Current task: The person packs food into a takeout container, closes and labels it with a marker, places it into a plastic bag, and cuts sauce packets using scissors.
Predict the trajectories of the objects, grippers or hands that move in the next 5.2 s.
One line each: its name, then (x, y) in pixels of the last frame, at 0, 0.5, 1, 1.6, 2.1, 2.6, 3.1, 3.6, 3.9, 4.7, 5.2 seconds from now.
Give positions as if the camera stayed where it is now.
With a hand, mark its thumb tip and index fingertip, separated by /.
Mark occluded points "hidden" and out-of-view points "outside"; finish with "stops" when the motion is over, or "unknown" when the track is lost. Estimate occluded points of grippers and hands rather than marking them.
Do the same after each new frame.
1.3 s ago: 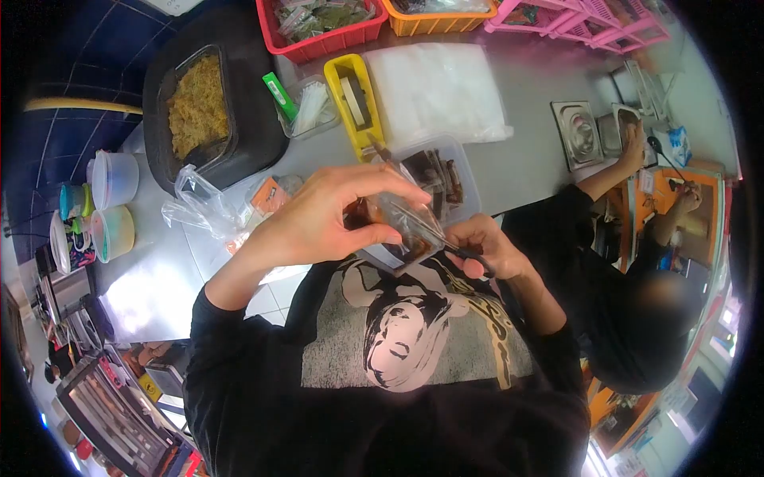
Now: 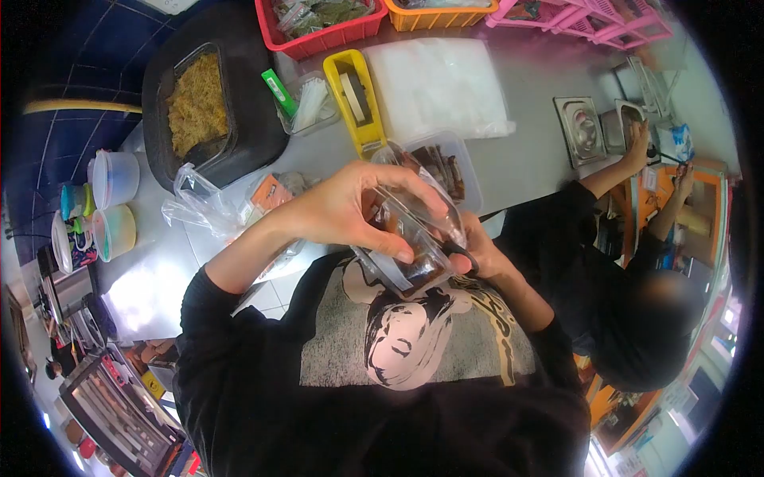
black-handled scissors: (439, 242) (431, 246) (493, 160) (461, 233) (450, 230) (446, 231) (441, 233) (439, 233) (441, 233) (432, 234) (425, 232)
strip of brown sauce packets: (408, 224) (391, 161) (418, 179) (348, 151) (356, 184) (357, 185) (358, 187) (357, 181) (359, 183) (363, 189) (379, 191)
single brown sauce packet: (402, 262) (348, 204) (343, 205) (337, 207) hidden hidden hidden hidden hidden hidden hidden
left hand: (408, 262)/(438, 215) (324, 203)/(378, 146) (396, 260)/(398, 238) (350, 162)/(339, 128) (361, 196)/(357, 154) (363, 195)/(362, 157) (360, 200)/(363, 155) (356, 203)/(359, 155) (359, 203)/(361, 159) (369, 220)/(375, 174) (372, 230)/(383, 177)
right hand: (447, 262)/(428, 242) (470, 275)/(451, 258) (440, 173)/(449, 156) (493, 273)/(472, 256) (494, 268)/(465, 254) (480, 271)/(458, 253) (477, 270)/(460, 256) (468, 264)/(457, 255) (487, 268)/(459, 260) (453, 267)/(455, 253) (432, 264)/(439, 255)

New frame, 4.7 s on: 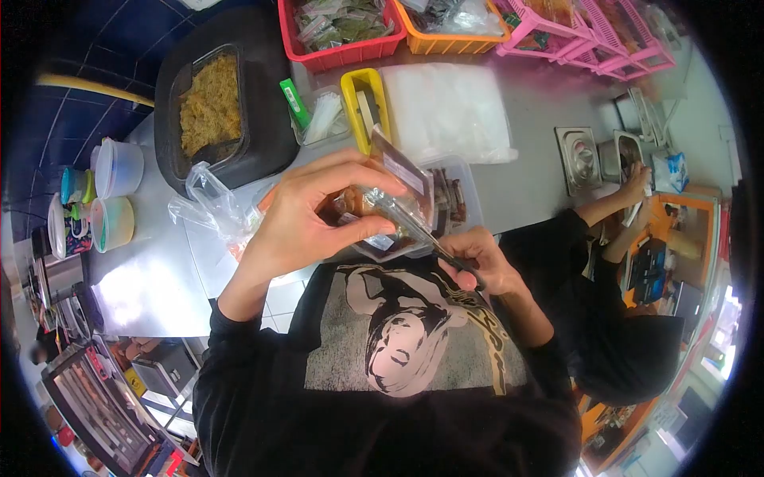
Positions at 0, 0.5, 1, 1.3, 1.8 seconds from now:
black-handled scissors: (442, 252) (435, 249) (428, 250) (423, 249) (413, 251)
strip of brown sauce packets: (384, 205) (400, 208) (403, 223) (408, 224) (412, 239)
left hand: (387, 235)/(398, 192) (389, 244)/(404, 196) (394, 259)/(411, 213) (400, 262)/(415, 215) (401, 280)/(416, 229)
right hand: (462, 282)/(460, 271) (441, 279)/(445, 272) (435, 275)/(427, 258) (435, 278)/(418, 215) (422, 286)/(401, 229)

